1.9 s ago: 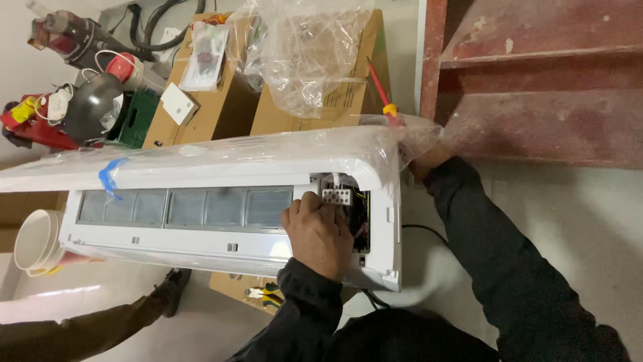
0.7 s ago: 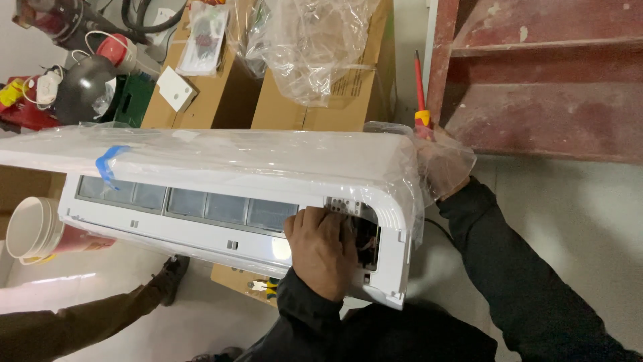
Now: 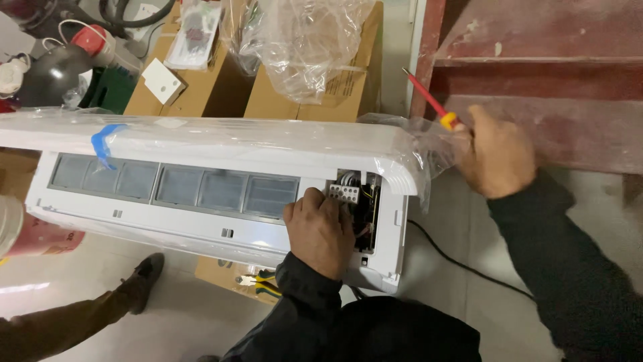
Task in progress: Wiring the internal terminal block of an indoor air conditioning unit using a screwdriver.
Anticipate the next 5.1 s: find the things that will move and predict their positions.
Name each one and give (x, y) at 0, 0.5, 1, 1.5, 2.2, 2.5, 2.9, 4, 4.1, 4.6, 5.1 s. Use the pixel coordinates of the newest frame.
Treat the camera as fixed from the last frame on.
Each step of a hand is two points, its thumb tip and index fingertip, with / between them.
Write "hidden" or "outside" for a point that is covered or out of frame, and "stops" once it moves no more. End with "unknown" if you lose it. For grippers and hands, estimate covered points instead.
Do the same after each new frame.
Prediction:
red and yellow screwdriver: (449, 121) (403, 139) (323, 170) (319, 184) (317, 190) (317, 188) (317, 191) (322, 187) (310, 193) (311, 193) (323, 191)
white indoor air conditioner unit: (211, 196) (195, 196) (197, 185) stops

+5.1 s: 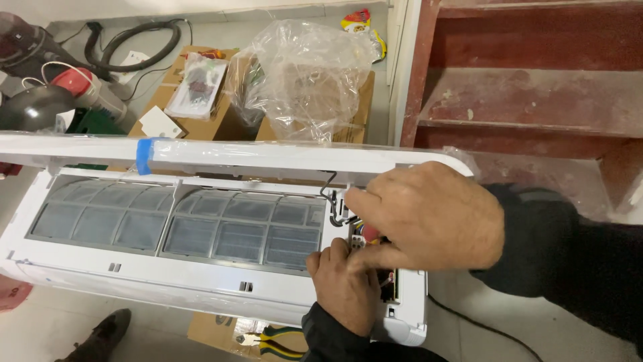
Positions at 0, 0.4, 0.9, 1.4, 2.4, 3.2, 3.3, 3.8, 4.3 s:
right hand: (360, 252)/(382, 217) (365, 264)/(379, 220) (371, 266)/(354, 223) (369, 258)/(376, 225) (373, 269)/(365, 218) (365, 253)/(388, 230) (363, 264)/(373, 227) (361, 266)/(364, 221) (370, 267)/(376, 222)

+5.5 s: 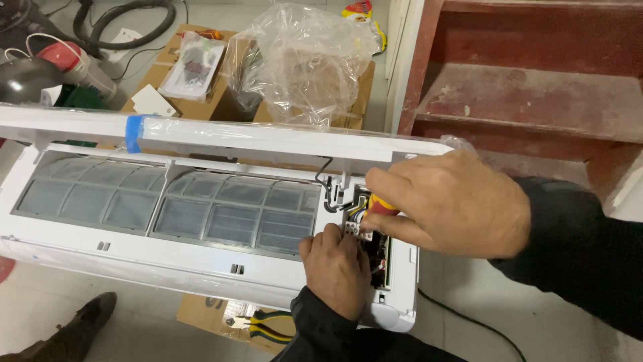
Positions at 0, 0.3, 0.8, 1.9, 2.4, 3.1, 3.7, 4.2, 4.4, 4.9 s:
red and yellow screwdriver: (382, 205) (386, 209) (375, 215) (383, 212) (382, 212) (284, 215) (277, 211) (271, 208) (296, 256) (385, 221)
white indoor air conditioner unit: (204, 207) (201, 210) (199, 206) (203, 207) (201, 207) (196, 210) (187, 213) (187, 211) (191, 219) (207, 212)
left hand: (361, 251)/(356, 251) (360, 253)/(356, 252) (360, 252)/(356, 252) (361, 252)/(358, 250) (361, 253)/(357, 251) (368, 251)/(359, 231) (365, 244)/(363, 205) (367, 250)/(364, 227) (370, 247)/(364, 226) (362, 249)/(358, 249)
right hand: (375, 231)/(394, 198) (374, 220)/(396, 198) (379, 229)/(380, 204) (399, 230)/(381, 195) (381, 245)/(383, 192) (330, 263)/(325, 208) (283, 180)/(279, 162) (290, 215)/(274, 184) (318, 270)/(293, 224) (373, 231)/(351, 195)

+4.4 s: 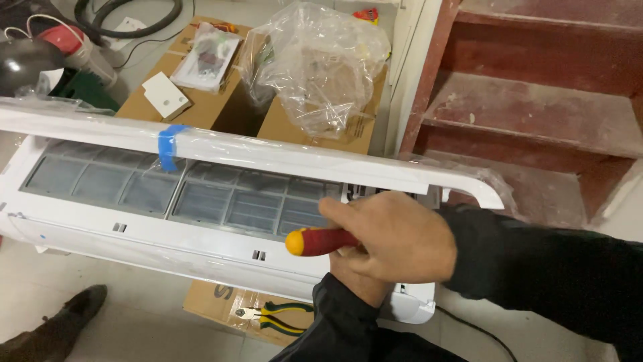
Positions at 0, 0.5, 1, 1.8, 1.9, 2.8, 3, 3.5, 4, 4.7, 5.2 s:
red and yellow screwdriver: (330, 240) (424, 209) (418, 184) (422, 191) (423, 195) (425, 199) (422, 197) (431, 198) (427, 200) (428, 199) (445, 209)
left hand: (396, 239)/(392, 218) (387, 240)/(383, 240) stops
right hand: (351, 255)/(328, 208) (414, 218)/(389, 183) (402, 201)/(394, 177) (404, 211)/(439, 185) (407, 201)/(428, 180) (438, 219)/(432, 185) (417, 219)/(431, 187) (441, 223)/(428, 182) (430, 223)/(429, 187) (428, 218)/(431, 184) (467, 229)/(452, 191)

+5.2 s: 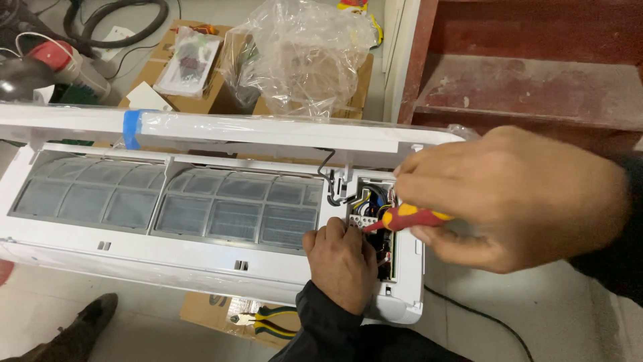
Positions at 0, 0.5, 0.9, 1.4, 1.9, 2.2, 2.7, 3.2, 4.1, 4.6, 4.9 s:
red and yellow screwdriver: (407, 216) (428, 263) (440, 290) (408, 243) (417, 247) (415, 247) (412, 246) (437, 246) (438, 252) (448, 274) (444, 247)
thin electrical wire: hidden (364, 239) (371, 242) (368, 240) (377, 239) (376, 240) (387, 246) (392, 245) stops
left hand: (365, 245)/(360, 244) (364, 255)/(364, 242) (368, 251)/(365, 243) (367, 258)/(365, 240) (371, 251)/(371, 239) (373, 249)/(376, 243) (374, 255)/(379, 250) stops

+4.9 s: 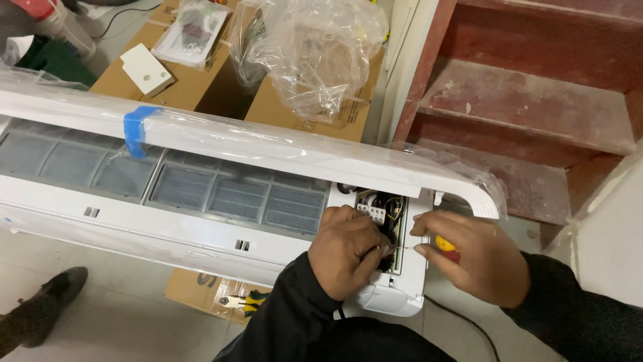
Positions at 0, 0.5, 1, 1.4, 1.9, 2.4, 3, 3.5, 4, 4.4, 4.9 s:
red and yellow screwdriver: (447, 249) (434, 255) (447, 259) (424, 272) (421, 267) (416, 268) (428, 260) (423, 263) (417, 258) (412, 231) (414, 234)
white indoor air conditioner unit: (204, 189) (204, 189) (204, 189) (204, 189) (204, 189) (204, 189) (204, 189) (204, 189) (204, 189) (207, 200) (213, 200)
thin electrical wire: (398, 247) (393, 245) (391, 249) (391, 247) (387, 246) (384, 244) (387, 246) (387, 245) (387, 242) (363, 230) (365, 229)
left hand: (380, 253)/(384, 249) (376, 253)/(383, 250) (376, 253)/(381, 251) (380, 249)/(378, 247) (376, 250)/(377, 246) (377, 250)/(377, 245) (377, 251)/(377, 244) (377, 248)/(377, 245) (379, 250)/(377, 245) (372, 243)/(363, 230) (368, 244)/(364, 232)
right hand: (417, 252)/(417, 237) (410, 257)/(412, 250) (413, 262)/(416, 250) (395, 250)/(410, 253) (393, 244)/(405, 248) (390, 248)/(399, 248) (395, 252)/(402, 240) (396, 247)/(401, 241) (396, 240)/(404, 243) (389, 232)/(391, 221) (391, 230)/(392, 219)

